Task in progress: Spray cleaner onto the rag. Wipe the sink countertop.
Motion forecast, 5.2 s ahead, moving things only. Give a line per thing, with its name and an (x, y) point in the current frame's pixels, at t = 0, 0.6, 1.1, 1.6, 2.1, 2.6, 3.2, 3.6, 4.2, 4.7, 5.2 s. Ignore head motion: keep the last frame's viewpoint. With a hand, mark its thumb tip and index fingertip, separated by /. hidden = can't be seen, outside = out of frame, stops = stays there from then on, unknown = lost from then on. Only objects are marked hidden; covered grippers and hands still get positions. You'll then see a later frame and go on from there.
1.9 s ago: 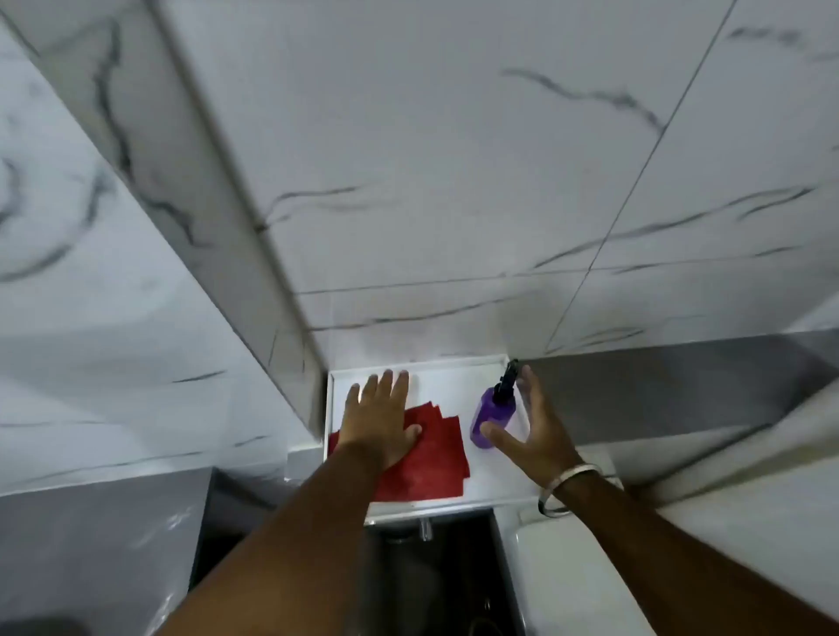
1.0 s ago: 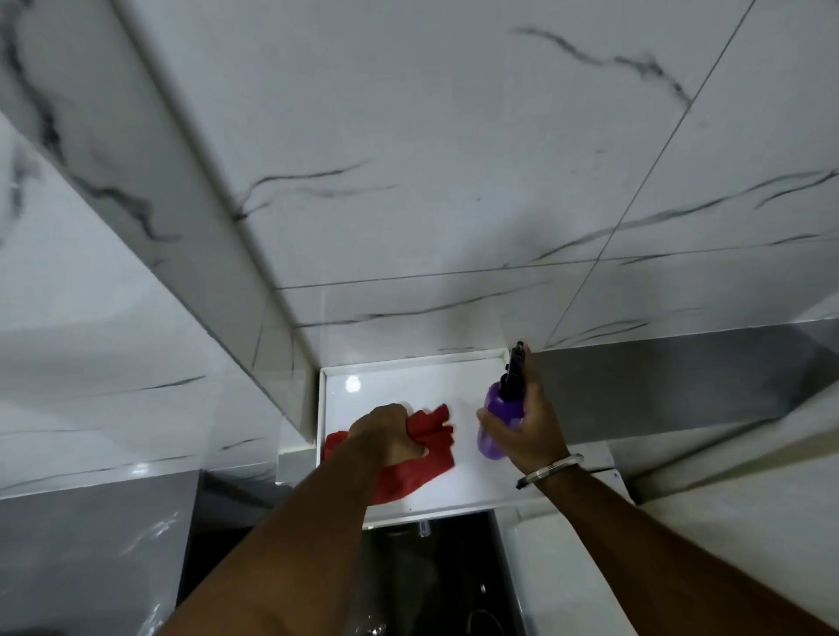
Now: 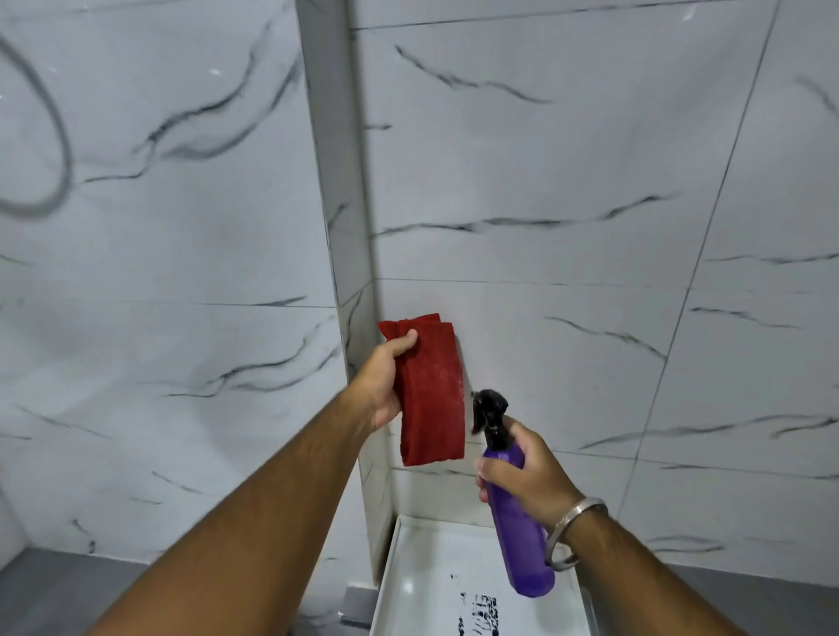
red rag: (429, 389) (439, 395) (442, 401) (433, 446) (354, 550) (207, 578) (170, 561) (197, 623) outside (181, 632) (172, 629)
purple spray bottle: (513, 501) (520, 516) (540, 532) (542, 573) (544, 607) (481, 612) hidden hidden hidden hidden hidden
left hand: (417, 335)/(436, 346) (424, 340)/(446, 351) (422, 349)/(446, 359) (408, 401)/(429, 406) (336, 495)/(357, 499) (194, 530)/(223, 527) (107, 610)/(128, 590) (106, 593)/(99, 578) (103, 591)/(91, 559) (103, 588)/(91, 557) (115, 586)/(101, 562)
right hand: (478, 466)/(478, 443) (477, 464)/(477, 443) (486, 489)/(484, 471) (509, 564)/(522, 522) (521, 614)/(571, 585) outside/(278, 624) (220, 573)/(211, 554) outside/(236, 629) outside/(198, 625) outside/(201, 598) outside/(173, 606)

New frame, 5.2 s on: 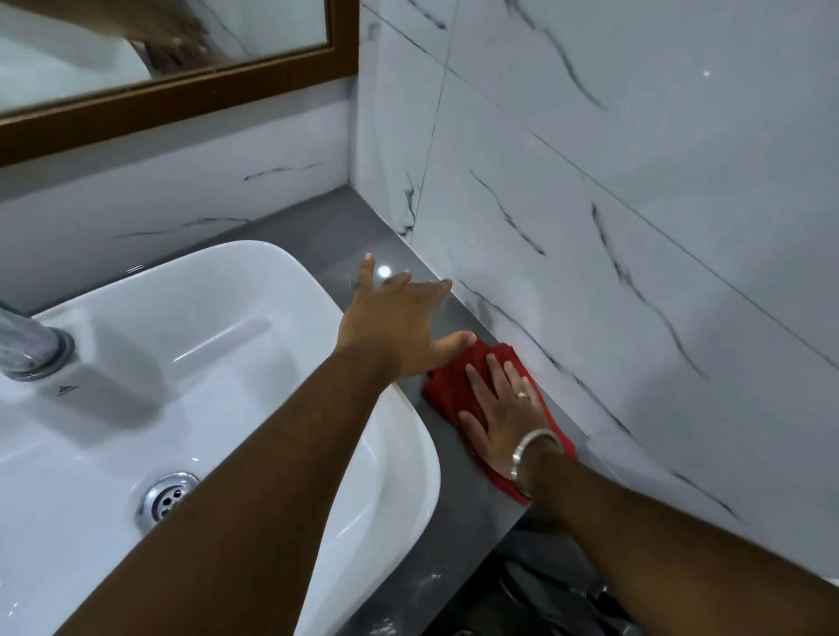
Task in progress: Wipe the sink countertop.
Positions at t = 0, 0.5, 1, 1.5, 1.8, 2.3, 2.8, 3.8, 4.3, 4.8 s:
red rag: (488, 409) (504, 435) (474, 476) outside (470, 489) outside outside (401, 583) outside outside
left hand: (472, 332)/(446, 276) (468, 357)/(435, 281) outside outside outside outside outside outside outside outside
right hand: (458, 410)/(471, 364) (487, 453)/(491, 403) (477, 501)/(476, 445) outside (458, 534)/(462, 469) outside outside (417, 606)/(403, 546) outside outside

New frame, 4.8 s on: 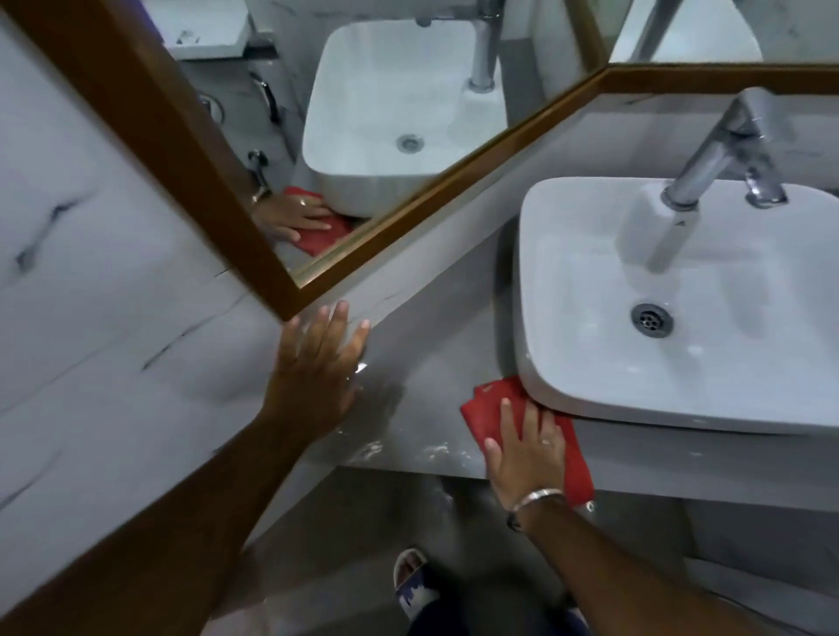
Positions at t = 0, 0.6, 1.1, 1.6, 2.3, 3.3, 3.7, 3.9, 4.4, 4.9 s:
red rag: (522, 434) (429, 410) (414, 384) (438, 367) (285, 437) (442, 389) (339, 437) (423, 378) (426, 390) (425, 380)
left hand: (355, 380)/(351, 323) (222, 382)/(193, 326) (229, 379)/(200, 326) (208, 387)/(177, 344) (94, 373)/outside (81, 374)/outside (80, 380)/outside (75, 376)/outside (84, 379)/outside (89, 382)/outside
right hand: (479, 438)/(499, 405) (387, 434)/(392, 391) (384, 401)/(389, 362) (417, 393)/(420, 361) (284, 470)/(255, 451) (407, 399)/(430, 375) (343, 482)/(312, 452) (396, 395)/(402, 361) (405, 399)/(404, 367) (425, 400)/(400, 371)

